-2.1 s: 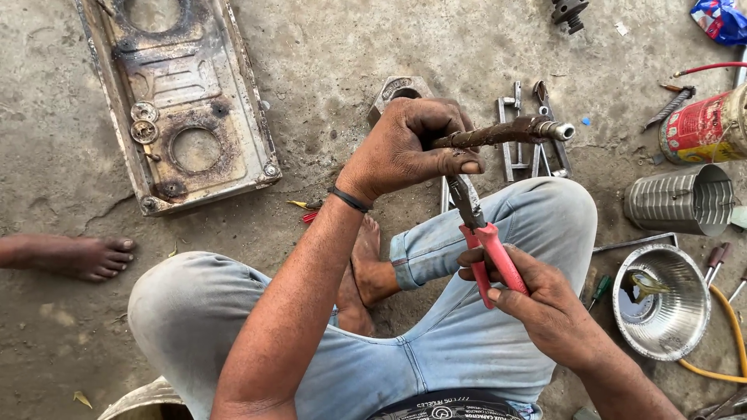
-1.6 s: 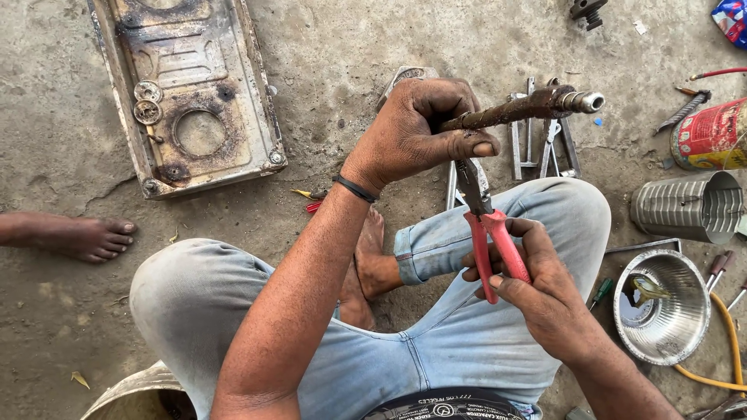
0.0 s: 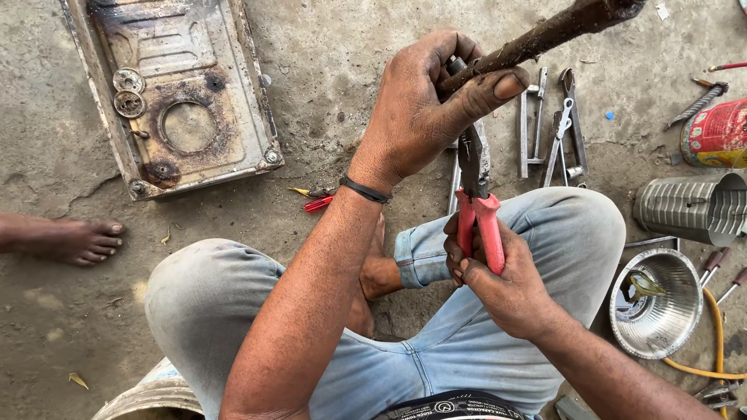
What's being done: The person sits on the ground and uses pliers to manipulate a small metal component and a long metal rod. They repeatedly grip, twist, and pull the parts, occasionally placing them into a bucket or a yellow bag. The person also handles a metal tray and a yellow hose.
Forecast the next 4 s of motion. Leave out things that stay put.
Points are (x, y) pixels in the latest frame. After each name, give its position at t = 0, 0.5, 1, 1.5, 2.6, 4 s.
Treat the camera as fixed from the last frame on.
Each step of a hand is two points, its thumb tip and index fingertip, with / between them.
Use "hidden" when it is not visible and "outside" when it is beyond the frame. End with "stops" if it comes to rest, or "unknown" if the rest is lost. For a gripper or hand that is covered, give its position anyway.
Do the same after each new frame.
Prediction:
red-handled pliers: (477, 201) (457, 191) (455, 207) (441, 209) (467, 186) (532, 184)
long metal pipe with valve: (496, 61) (464, 58) (465, 75) (461, 67) (500, 76) (487, 90)
left hand: (516, 94)/(481, 77) (489, 80)/(462, 56) (489, 99)/(460, 85) (465, 96)/(446, 66) (481, 54)/(474, 86) (323, 6)/(327, 52)
right hand: (460, 266)/(450, 233) (441, 254)/(434, 220) (441, 283)/(429, 241) (435, 279)/(420, 248) (459, 259)/(445, 210) (515, 268)/(488, 175)

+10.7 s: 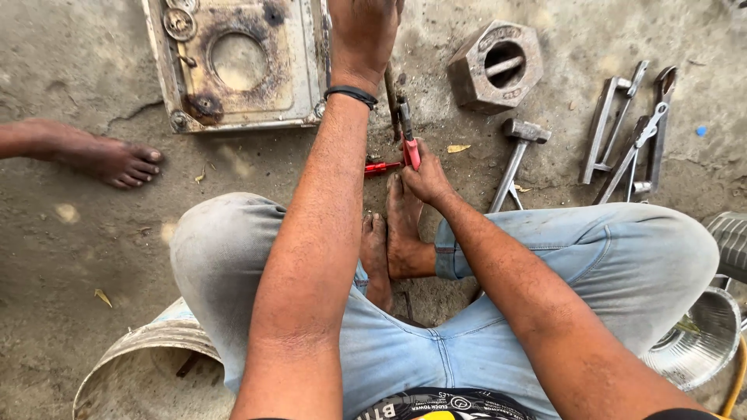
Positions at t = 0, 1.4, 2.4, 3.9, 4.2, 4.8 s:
red-handled pliers: (410, 142) (486, 139) (469, 159) (478, 138) (489, 143) (462, 226)
long metal pipe with valve: hidden (532, 8) (551, 34) outside (579, 49) (488, 103)
right hand: (409, 168)/(409, 147) (485, 194)/(470, 142) (472, 204)/(454, 156) (467, 169)/(499, 131) (473, 188)/(487, 160) (453, 179)/(450, 171)

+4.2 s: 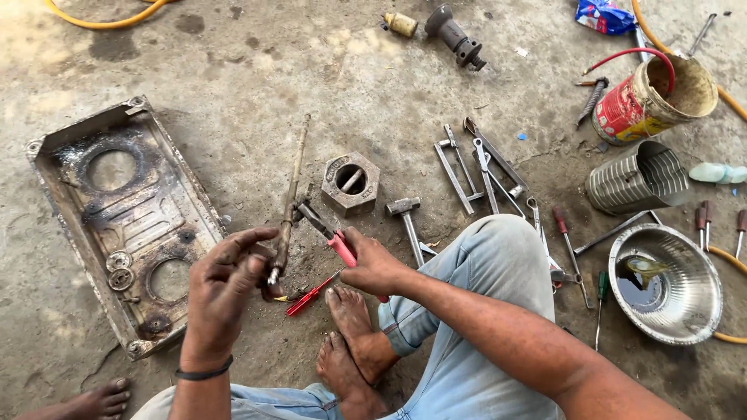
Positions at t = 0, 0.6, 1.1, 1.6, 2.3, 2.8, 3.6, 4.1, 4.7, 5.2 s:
red-handled pliers: (336, 240) (353, 307) (295, 283) (303, 332) (345, 355) (355, 264) (384, 213) (377, 137) (375, 158) (376, 152)
long metal pipe with valve: (293, 187) (243, 252) (194, 258) (233, 262) (280, 267) (276, 240) (382, 153) (363, 144) (338, 186) (341, 199)
left hand: (265, 256)/(272, 235) (322, 264)/(309, 272) (148, 224)/(189, 225) (267, 245)/(272, 249) (326, 248)/(288, 257) (430, 220)/(383, 182) (282, 206)/(292, 239) (350, 239)/(347, 270) (331, 249)/(330, 269) (336, 253)/(335, 275)
right hand: (345, 275)/(347, 249) (321, 281)/(320, 276) (315, 323)/(293, 304) (290, 349)/(283, 330) (309, 331)/(310, 332) (358, 254)/(348, 262) (389, 255)/(360, 219) (370, 160)/(361, 131) (373, 181)/(362, 164) (370, 174)/(365, 152)

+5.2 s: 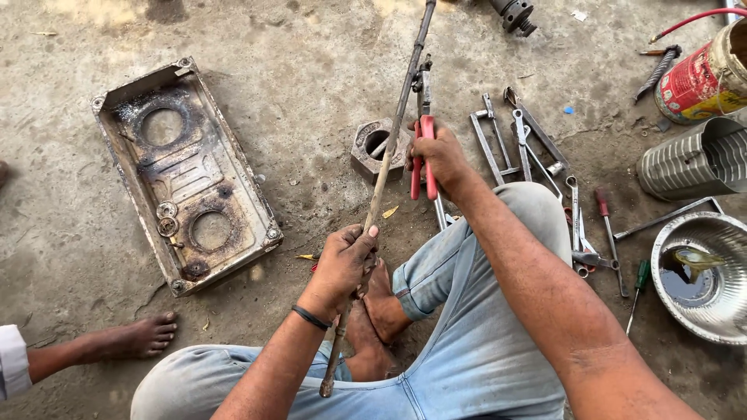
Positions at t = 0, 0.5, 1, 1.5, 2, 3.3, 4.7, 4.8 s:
red-handled pliers: (424, 128) (383, 168) (331, 242) (341, 247) (430, 126) (411, 150) (415, 137) (392, 149)
long metal pipe with valve: (383, 175) (350, 194) (180, 112) (238, 170) (391, 73) (363, 112) (402, 204) (395, 208)
left hand: (375, 229)/(373, 250) (288, 222)/(338, 224) outside/(71, 1) (165, 75)/(175, 87) (293, 174)/(300, 205) (294, 205)/(273, 228) (374, 292)/(387, 251) (396, 301)/(391, 269)
right hand: (416, 151)/(412, 128) (383, 193)/(395, 170) (345, 269)/(337, 239) (350, 288)/(321, 245) (422, 154)/(415, 117) (423, 199)/(373, 157) (402, 166)/(414, 151) (385, 177)/(394, 162)

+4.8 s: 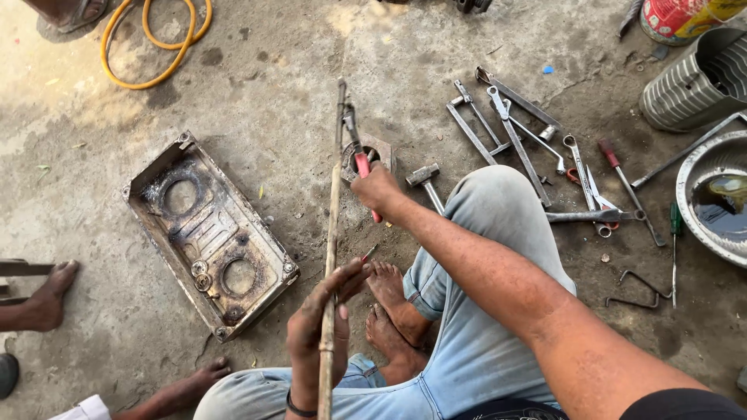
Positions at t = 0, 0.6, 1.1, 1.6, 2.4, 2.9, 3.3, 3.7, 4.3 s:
red-handled pliers: (362, 161) (337, 202) (311, 270) (308, 256) (302, 238) (317, 233) (336, 219) (321, 231) (315, 238)
long metal pipe with valve: (334, 222) (231, 228) (269, 263) (232, 194) (282, 127) (282, 129) (279, 137) (283, 128) (274, 127)
left hand: (351, 305)/(342, 277) (197, 183)/(203, 164) (187, 191)/(178, 193) (234, 224)/(239, 215) (263, 215)/(269, 218) (269, 212)/(275, 214) (271, 209)/(273, 210) (274, 208)/(276, 211) (268, 213)/(272, 216)
right hand: (361, 189)/(370, 171) (343, 223)/(342, 214) (329, 294)/(324, 288) (322, 280)/(317, 285) (321, 264)/(295, 254) (335, 263)/(321, 260) (359, 244)/(348, 239) (342, 256)/(322, 248) (332, 265)/(317, 249)

